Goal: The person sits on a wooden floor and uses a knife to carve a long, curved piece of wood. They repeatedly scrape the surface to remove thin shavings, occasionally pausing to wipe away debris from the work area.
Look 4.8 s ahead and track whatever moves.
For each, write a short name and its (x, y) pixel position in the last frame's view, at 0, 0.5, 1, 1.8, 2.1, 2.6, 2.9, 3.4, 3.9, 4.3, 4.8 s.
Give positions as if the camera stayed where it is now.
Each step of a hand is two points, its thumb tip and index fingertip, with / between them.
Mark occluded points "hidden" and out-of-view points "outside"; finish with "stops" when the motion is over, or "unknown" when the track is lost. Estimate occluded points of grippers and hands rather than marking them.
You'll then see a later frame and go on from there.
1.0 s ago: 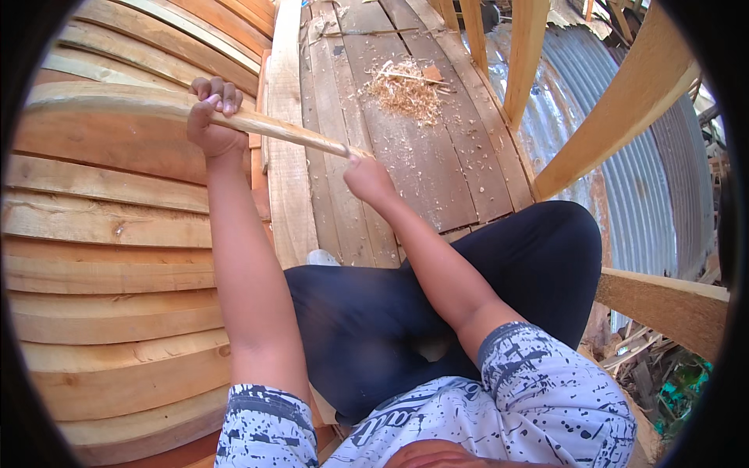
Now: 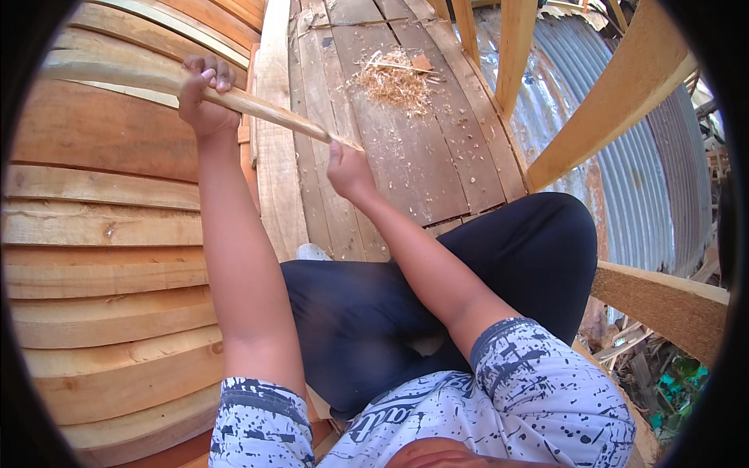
long curved piece of wood: (199, 89) (198, 91) (200, 103) (200, 156) (187, 161) (185, 159) (186, 161) (183, 163) (179, 173) (164, 202) (160, 218)
dark-bladed knife: (329, 138) (326, 137) (339, 144) (425, 124) (457, 186) (444, 148) (450, 173) (424, 139) (395, 124) (386, 127) (381, 195)
left hand: (208, 71)/(198, 74) (206, 75)/(197, 76) (201, 85)/(192, 86) (190, 141)/(179, 146) (168, 152)/(158, 152) (147, 175)/(139, 179) (146, 184)/(140, 187) (147, 182)/(139, 183) (143, 183)/(136, 181) (124, 210)/(117, 200) (118, 229)/(112, 213)
right hand: (339, 147)/(342, 163) (339, 147)/(341, 160) (344, 153)/(347, 166) (441, 115)/(443, 111) (473, 165)/(465, 158) (465, 140)/(460, 128) (468, 154)/(461, 143) (445, 143)/(441, 133) (425, 136)/(410, 131) (427, 141)/(397, 137) (424, 160)/(393, 170)

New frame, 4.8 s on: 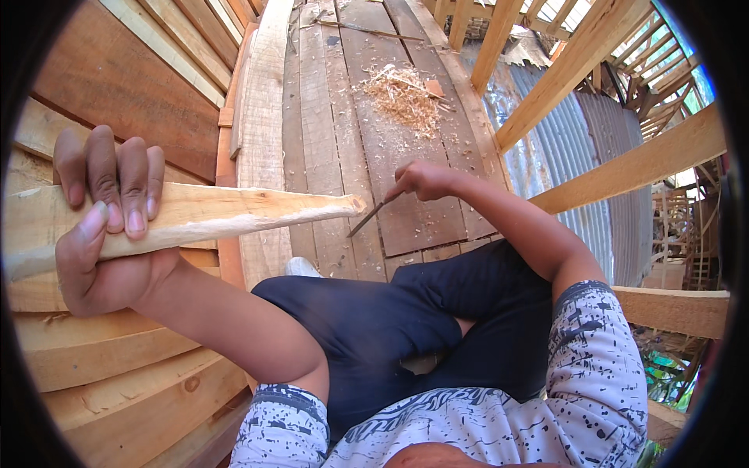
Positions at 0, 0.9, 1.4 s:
long curved piece of wood: (173, 213) (176, 166) (175, 169)
dark-bladed knife: (372, 213) (391, 145) (360, 203)
left hand: (92, 222)/(79, 188) (126, 138)/(114, 158) (118, 145)/(110, 170)
right hand: (420, 184)/(389, 189) (426, 160)/(402, 154) (405, 187)/(382, 187)

